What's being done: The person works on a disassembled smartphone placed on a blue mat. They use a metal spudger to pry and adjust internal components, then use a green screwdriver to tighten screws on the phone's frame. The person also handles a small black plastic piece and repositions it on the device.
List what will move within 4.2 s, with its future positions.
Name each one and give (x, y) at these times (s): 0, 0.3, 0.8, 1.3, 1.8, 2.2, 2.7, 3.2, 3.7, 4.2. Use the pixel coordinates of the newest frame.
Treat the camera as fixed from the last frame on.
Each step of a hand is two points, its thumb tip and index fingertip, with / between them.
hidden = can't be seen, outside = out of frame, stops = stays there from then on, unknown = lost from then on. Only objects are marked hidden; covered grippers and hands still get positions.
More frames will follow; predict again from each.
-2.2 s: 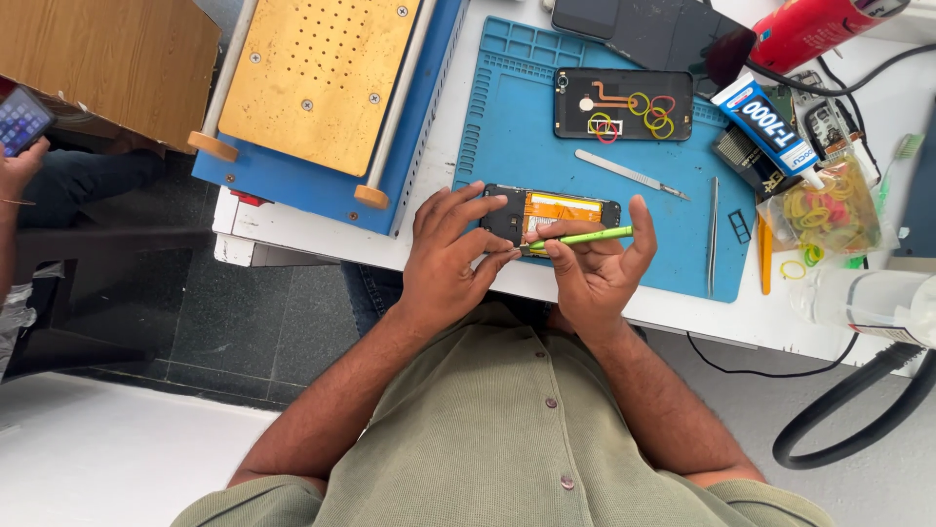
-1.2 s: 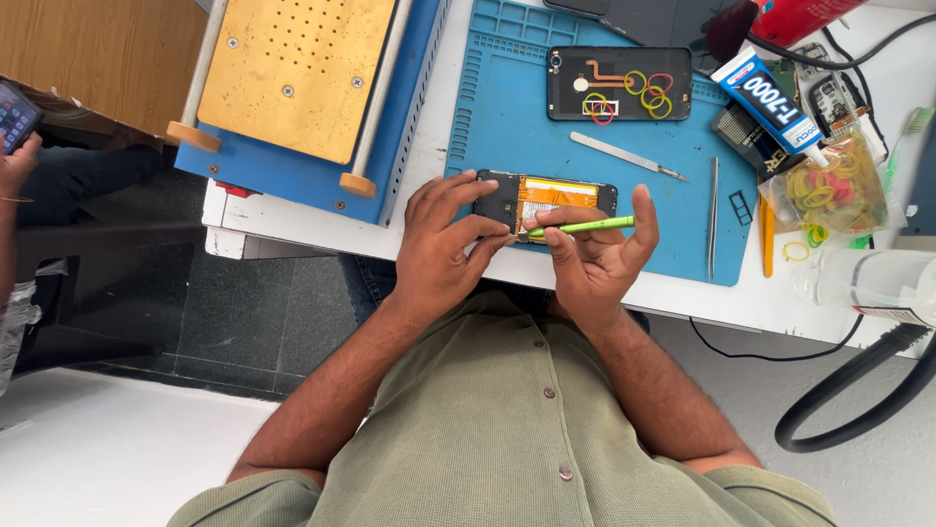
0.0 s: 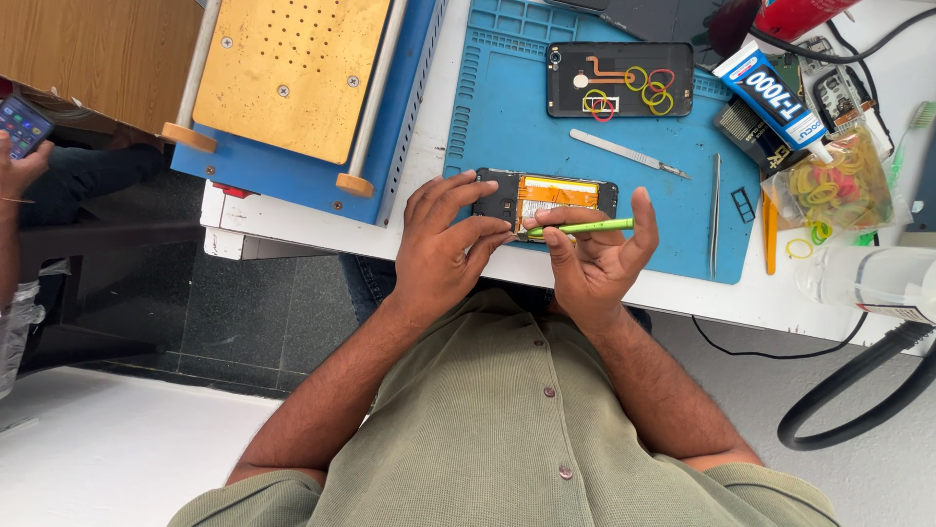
green screwdriver: (576, 227) (569, 233) (567, 234) (564, 239) (552, 236) (518, 238) (516, 225) (516, 224) (542, 224) (768, 166)
left hand: (508, 239)/(501, 231) (509, 240)/(500, 233) (508, 240)/(500, 231) (500, 272)/(496, 235) (499, 265)/(496, 235) (488, 261)/(490, 234) (485, 264)/(489, 237) (475, 283)/(472, 234) (477, 283)/(477, 235) (475, 285)/(474, 242)
right hand: (552, 233)/(636, 191) (542, 238)/(623, 203) (540, 237)/(619, 207) (541, 243)/(610, 210) (532, 239)/(587, 209) (528, 246)/(525, 222) (517, 231)/(524, 182) (515, 223)/(511, 176) (527, 234)/(564, 178) (744, 187)/(736, 169)

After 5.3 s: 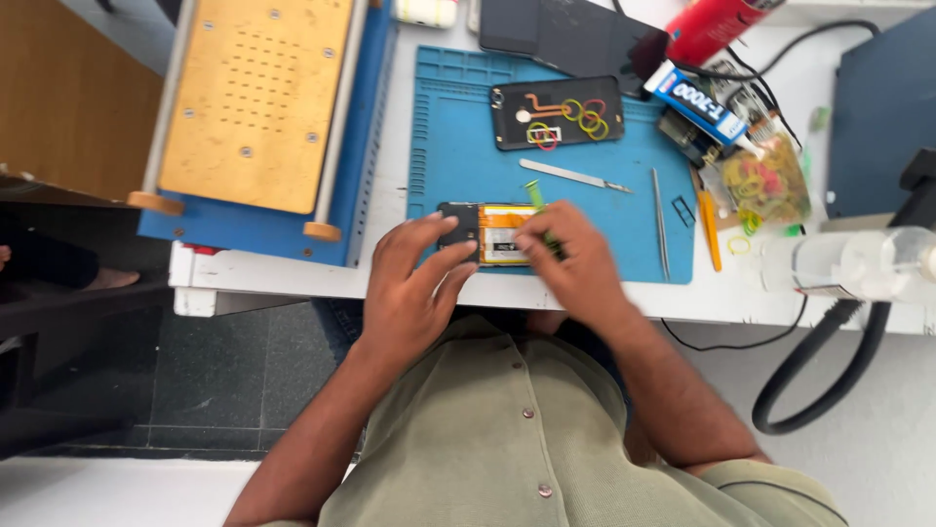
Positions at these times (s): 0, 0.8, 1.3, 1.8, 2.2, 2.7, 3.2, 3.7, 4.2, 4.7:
green screwdriver: (544, 220) (499, 234) (497, 230) (532, 222) (510, 238) (509, 237) (482, 216) (466, 216) (447, 216) (454, 215)
left hand: (470, 269)/(466, 248) (460, 247)/(459, 240) (457, 241)/(453, 239) (448, 232)/(447, 244) (441, 231)/(444, 240) (445, 228)/(450, 238) (448, 284)/(431, 248) stops
right hand: (526, 242)/(527, 237) (482, 251)/(475, 240) (495, 259)/(473, 224) (517, 235)/(571, 174) (488, 249)/(531, 209) (489, 247)/(535, 205) (470, 227)/(497, 177) (437, 228)/(415, 200) (436, 221)/(424, 175) (438, 225)/(434, 176)

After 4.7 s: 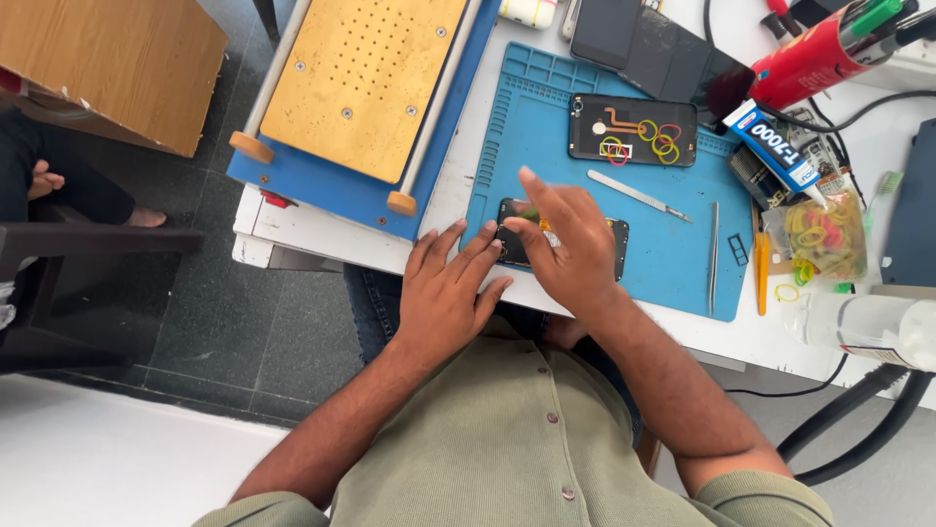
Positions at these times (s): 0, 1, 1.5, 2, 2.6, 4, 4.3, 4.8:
opened smartphone with exposed battery: (562, 240) (562, 240) (562, 240) (562, 240) (562, 240) (621, 362) (616, 373) (632, 419)
green screwdriver: (531, 215) hidden hidden hidden (747, 289) (749, 359) (745, 374) (680, 348)
left hand: (507, 280)/(495, 246) (712, 463)/(707, 418) (721, 452)/(708, 422) (587, 351)/(591, 323) (559, 302)/(546, 230) (558, 348)/(605, 245) (549, 358)/(606, 249) (562, 389)/(606, 287)

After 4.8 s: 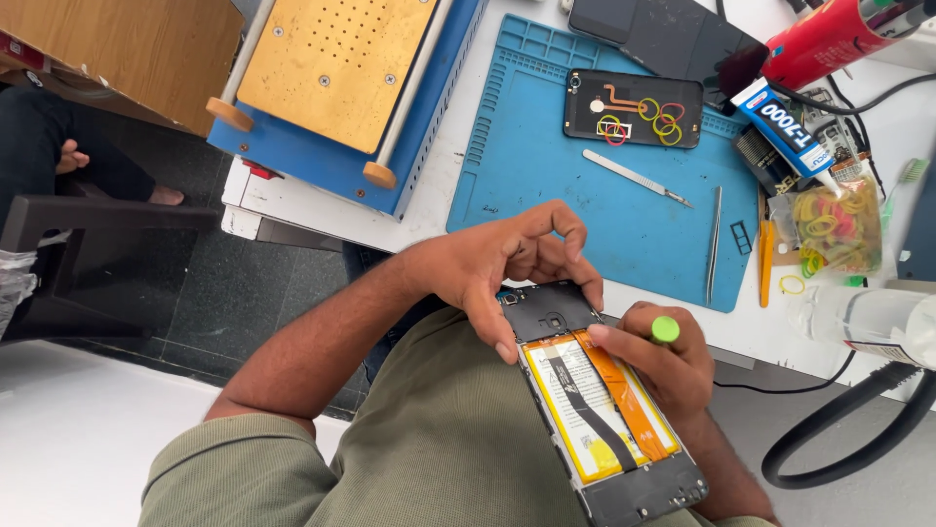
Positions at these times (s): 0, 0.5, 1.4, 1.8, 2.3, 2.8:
opened smartphone with exposed battery: (597, 400) (610, 397) (585, 402) (579, 412) (577, 420) (550, 365)
green screwdriver: (643, 326) (642, 333) (598, 329) (592, 338) (587, 345) (558, 309)
left hand: (511, 362)/(565, 259) (527, 351)/(602, 258) (531, 371)/(544, 331) (539, 366)/(542, 335) (534, 373)/(536, 340) (498, 294)/(528, 270)
right hand: (587, 359)/(598, 320) (574, 356)/(581, 323) (559, 356)/(565, 331) (556, 355)/(558, 334) (550, 356)/(554, 338) (532, 338)/(529, 308)

